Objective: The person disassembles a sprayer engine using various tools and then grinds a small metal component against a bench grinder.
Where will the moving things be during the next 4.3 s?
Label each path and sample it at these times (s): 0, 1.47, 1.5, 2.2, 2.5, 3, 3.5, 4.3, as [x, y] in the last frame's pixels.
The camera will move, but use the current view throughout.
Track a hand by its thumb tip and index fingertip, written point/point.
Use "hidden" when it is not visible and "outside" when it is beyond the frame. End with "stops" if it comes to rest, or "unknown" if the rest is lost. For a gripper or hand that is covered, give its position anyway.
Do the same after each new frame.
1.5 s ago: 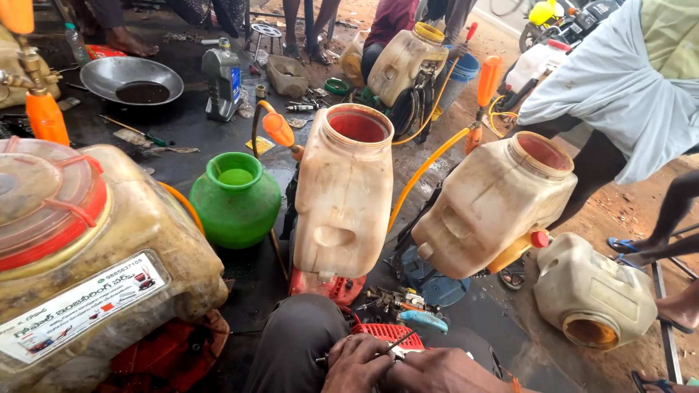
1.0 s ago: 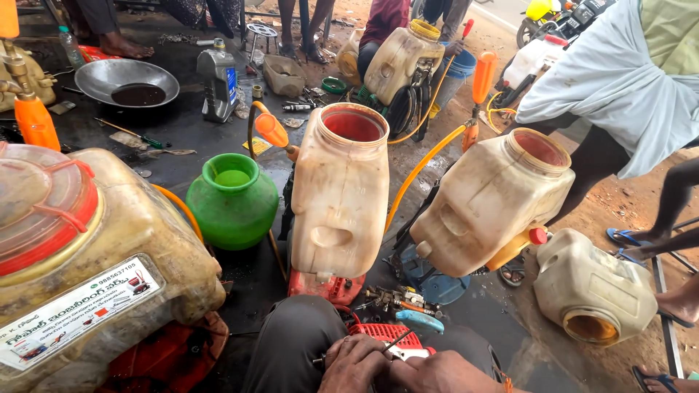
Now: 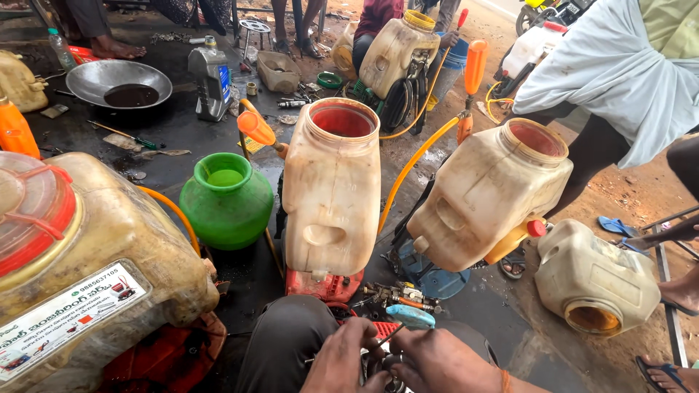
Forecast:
red and white sprayer engine: [388, 360] [385, 371] [386, 371] [385, 372] [391, 375] [386, 390] [386, 388] [380, 387]
blue-handled T-wrench: [410, 318] [415, 333] [415, 330] [404, 322] [411, 326] [415, 349] [419, 349] [410, 348]
left hand: [384, 372]/[369, 329] outside/[381, 326] outside/[381, 326] outside/[376, 336] outside/[377, 340] outside/[390, 383] outside/[384, 379] outside/[382, 364]
right hand: [402, 372]/[404, 351] [397, 379]/[384, 350] [392, 381]/[383, 346] [393, 384]/[380, 356] [417, 379]/[402, 376] outside/[403, 382] outside outside

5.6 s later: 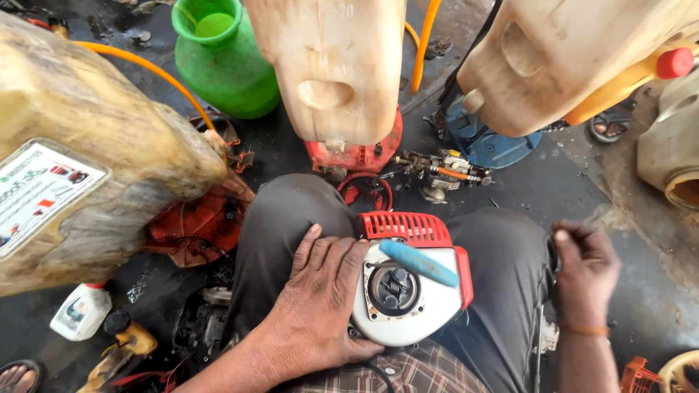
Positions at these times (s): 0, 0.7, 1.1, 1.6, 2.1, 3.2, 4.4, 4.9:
red and white sprayer engine: [411, 279] [404, 288] [399, 286] [401, 284] [405, 283] [415, 281] [399, 263] [399, 263]
blue-handled T-wrench: [418, 263] [424, 302] [423, 280] [414, 259] [415, 252] [391, 243] stops
small round metal clutch: [393, 288] [393, 288] [393, 288] [395, 298] [394, 296] [395, 292] [325, 282] [326, 283]
left hand: [379, 349]/[362, 241] [386, 355]/[364, 250] [387, 357]/[359, 245] [401, 331]/[377, 265] [403, 318]/[383, 263] [407, 314]/[379, 265] [294, 262]/[336, 256] [299, 277]/[334, 247]
right hand: [557, 233]/[558, 224] [407, 310]/[397, 280] [408, 303]/[393, 277] [411, 288]/[399, 269] [404, 289]/[403, 260] [418, 279]/[418, 250] [399, 313]/[377, 295] [343, 313]/[335, 292]

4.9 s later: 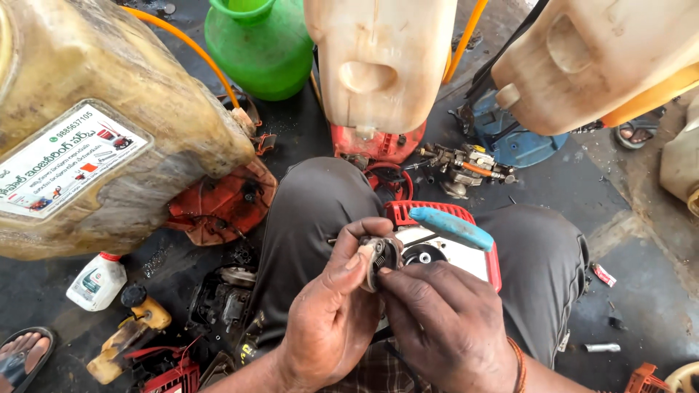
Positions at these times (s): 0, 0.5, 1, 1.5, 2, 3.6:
small round metal clutch: [379, 262] [380, 267] [388, 270] [389, 278] [389, 279] hidden
left hand: [355, 254]/[387, 227] [368, 261]/[384, 234] [382, 256]/[396, 241] [392, 268]/[403, 244] [397, 263]/[408, 238] [690, 307]/[676, 269]
right hand: [390, 294]/[387, 272] [428, 295]/[427, 281] [397, 302]/[402, 272] [398, 312]/[402, 282] [401, 314]/[405, 288] [630, 272]/[593, 251]

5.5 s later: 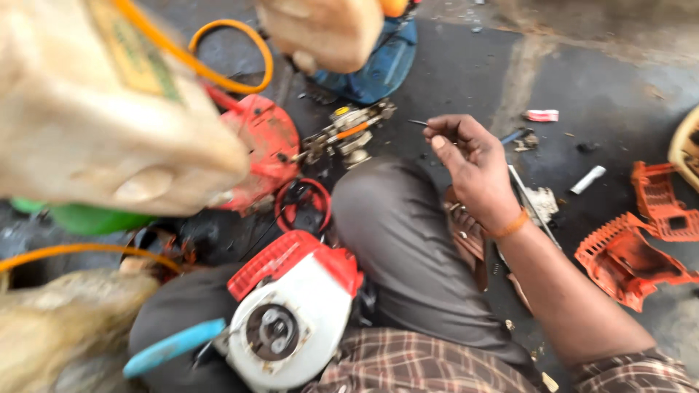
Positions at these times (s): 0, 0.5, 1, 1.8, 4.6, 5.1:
red and white sprayer engine: [293, 311] [292, 334] [325, 330] [479, 189] [471, 96] [471, 96]
right hand: [432, 146]/[428, 132] [278, 336]/[226, 281] [327, 326]/[254, 280] [498, 172]/[471, 145] unknown

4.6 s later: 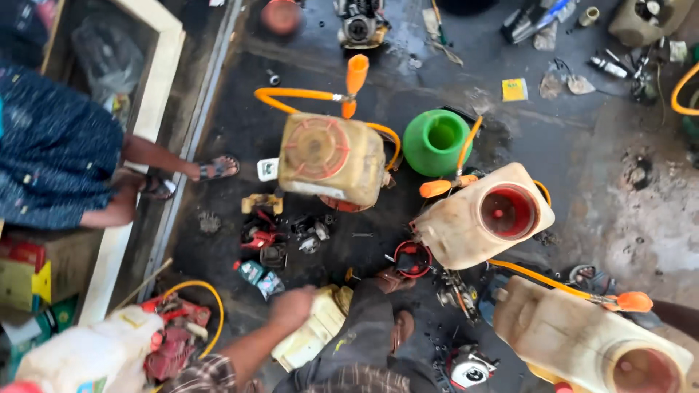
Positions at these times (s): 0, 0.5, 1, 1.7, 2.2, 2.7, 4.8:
left hand: [313, 299]/[311, 299] outside outside [152, 351]/[156, 352] [128, 202]/[131, 196] outside outside

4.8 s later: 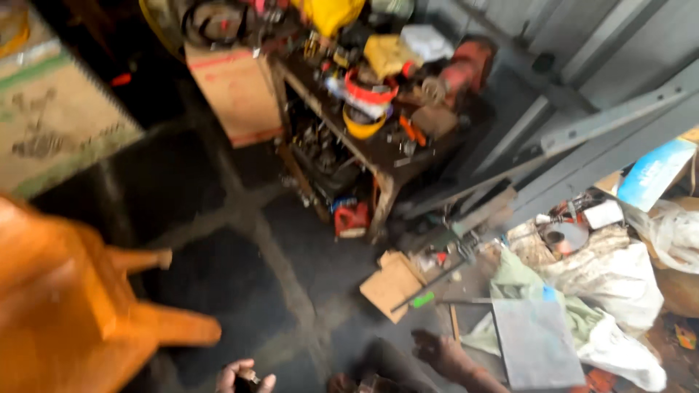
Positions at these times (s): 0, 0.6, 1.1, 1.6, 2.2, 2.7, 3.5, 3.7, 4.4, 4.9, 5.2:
small round metal clutch: [247, 382] hidden hidden hidden [428, 111] [432, 116] [436, 111] stops
right hand: [419, 353]/[416, 335] outside outside outside [433, 111]/[428, 113] [438, 114]/[434, 114] [441, 107]/[438, 107] stops

